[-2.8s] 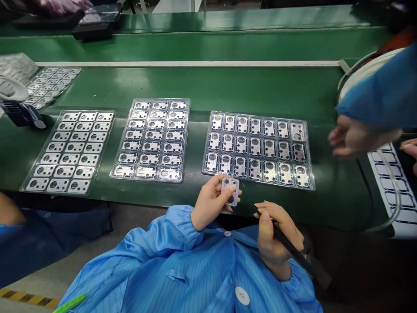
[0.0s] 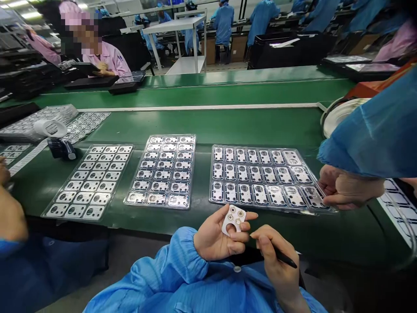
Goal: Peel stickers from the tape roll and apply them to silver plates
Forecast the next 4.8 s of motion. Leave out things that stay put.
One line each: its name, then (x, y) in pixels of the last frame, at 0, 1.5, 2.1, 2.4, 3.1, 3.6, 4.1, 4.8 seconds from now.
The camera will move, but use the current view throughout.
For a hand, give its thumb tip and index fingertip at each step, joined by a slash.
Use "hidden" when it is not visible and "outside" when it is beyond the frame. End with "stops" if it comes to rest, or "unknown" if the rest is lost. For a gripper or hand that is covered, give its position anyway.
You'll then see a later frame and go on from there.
silver plate with holes: (233, 221) (74, 181) (54, 179) stops
black tweezers: (275, 251) hidden hidden hidden (202, 221) (119, 182) (125, 167) (131, 164)
left hand: (231, 205)/(256, 217) (85, 179)/(61, 176) (53, 169)/(49, 171) (51, 165)/(43, 166) (222, 248)/(218, 236) (132, 174)/(135, 175) (132, 169)/(128, 169) (211, 232)/(218, 225)
right hand: (262, 237)/(254, 243) (208, 183)/(211, 183) (185, 163)/(187, 170) (189, 159)/(190, 170) (190, 181)/(191, 178) (207, 224)/(203, 218) (206, 223)/(201, 218) (207, 224)/(206, 227)

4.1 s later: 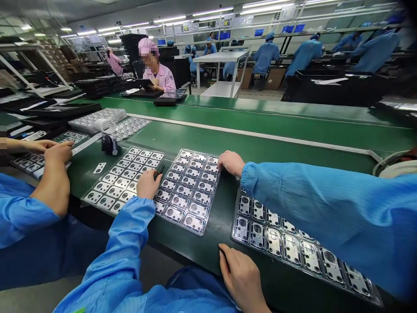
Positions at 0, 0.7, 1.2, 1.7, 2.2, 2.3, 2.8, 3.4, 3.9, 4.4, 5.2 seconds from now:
black tweezers: (156, 172) (165, 173) stops
left hand: (160, 175)/(157, 173) (229, 267)/(239, 262) (180, 207)/(178, 194) unknown
right hand: (224, 254)/(218, 247) (226, 256)/(222, 258) (226, 252)/(220, 248) (190, 242)/(200, 220) (186, 236)/(196, 215) (187, 234)/(197, 213) (179, 236)/(188, 212) (181, 235)/(184, 217) (181, 235)/(184, 218) stops

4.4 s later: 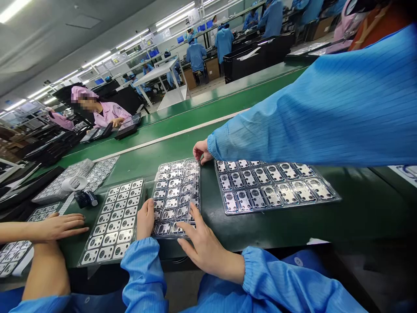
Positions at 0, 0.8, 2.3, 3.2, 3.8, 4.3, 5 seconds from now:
left hand: (151, 200)/(153, 200) (152, 200)/(155, 200) (173, 179)/(174, 176) (195, 182)/(192, 175) (192, 233)/(187, 217) (193, 232)/(189, 218) (182, 185)/(176, 180)
right hand: (182, 242)/(178, 225) (182, 242)/(178, 228) (200, 239)/(197, 223) (201, 240)/(197, 227) (205, 247)/(199, 234) stops

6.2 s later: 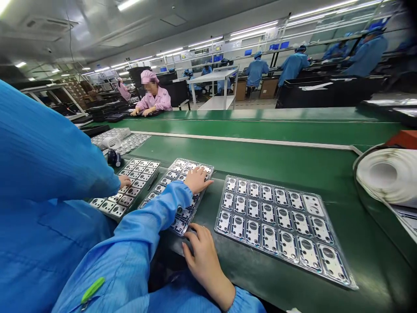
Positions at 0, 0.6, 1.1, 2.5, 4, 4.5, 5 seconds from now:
clear tray of silver plates: (179, 193) (178, 185) (187, 163) (195, 151) (214, 151) stops
white sticker tape strip: (407, 222) (407, 222) (407, 222) (407, 222) (407, 222) outside outside
left hand: (211, 182)/(207, 174) (191, 219)/(192, 205) (201, 182)/(202, 174) (210, 166)/(208, 161) (232, 192)/(231, 182) unknown
right hand: (187, 244)/(183, 237) (210, 250)/(205, 239) (217, 252)/(212, 243) (216, 251)/(210, 242) outside outside outside

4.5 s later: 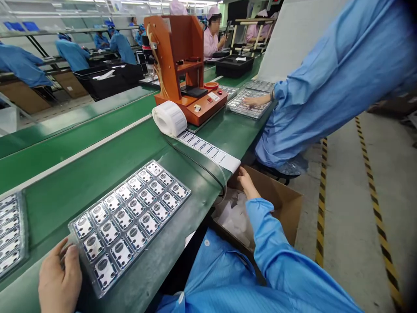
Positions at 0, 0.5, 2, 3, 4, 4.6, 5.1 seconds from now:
white sticker tape strip: (207, 150) (212, 154) (208, 157) (209, 159) (212, 162) (209, 158) (209, 158)
dark blue U-shaped sticker: hidden hidden (240, 195) (250, 202) (262, 207) (202, 218) (203, 217)
right hand: (233, 170)/(234, 168) (238, 194)/(237, 195) (252, 189)/(244, 188) (263, 200)/(262, 204) (267, 209)/(262, 207) (214, 219)/(207, 219) (215, 219)/(209, 218)

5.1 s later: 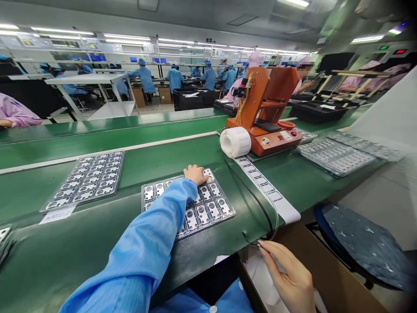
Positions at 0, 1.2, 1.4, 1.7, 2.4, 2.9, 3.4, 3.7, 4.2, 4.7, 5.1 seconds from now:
dark blue U-shaped sticker: (251, 241) (209, 251) (212, 240) (211, 237) (202, 237) stops
silver plate with holes: (208, 175) (201, 255) (198, 242) (197, 237) stops
left hand: (209, 176)/(204, 172) (210, 256)/(206, 254) (196, 239)/(201, 240) (196, 237)/(202, 236) (196, 237)/(200, 235) (195, 236)/(199, 236) (194, 235)/(199, 236) (194, 234)/(200, 236) (201, 242)/(200, 236) (203, 243)/(201, 237) (194, 235)/(200, 235)
right hand: (264, 251)/(260, 246) (214, 254)/(208, 254) (216, 244)/(214, 243) (214, 245)/(215, 243) (207, 248)/(208, 247) (207, 248)/(207, 248) stops

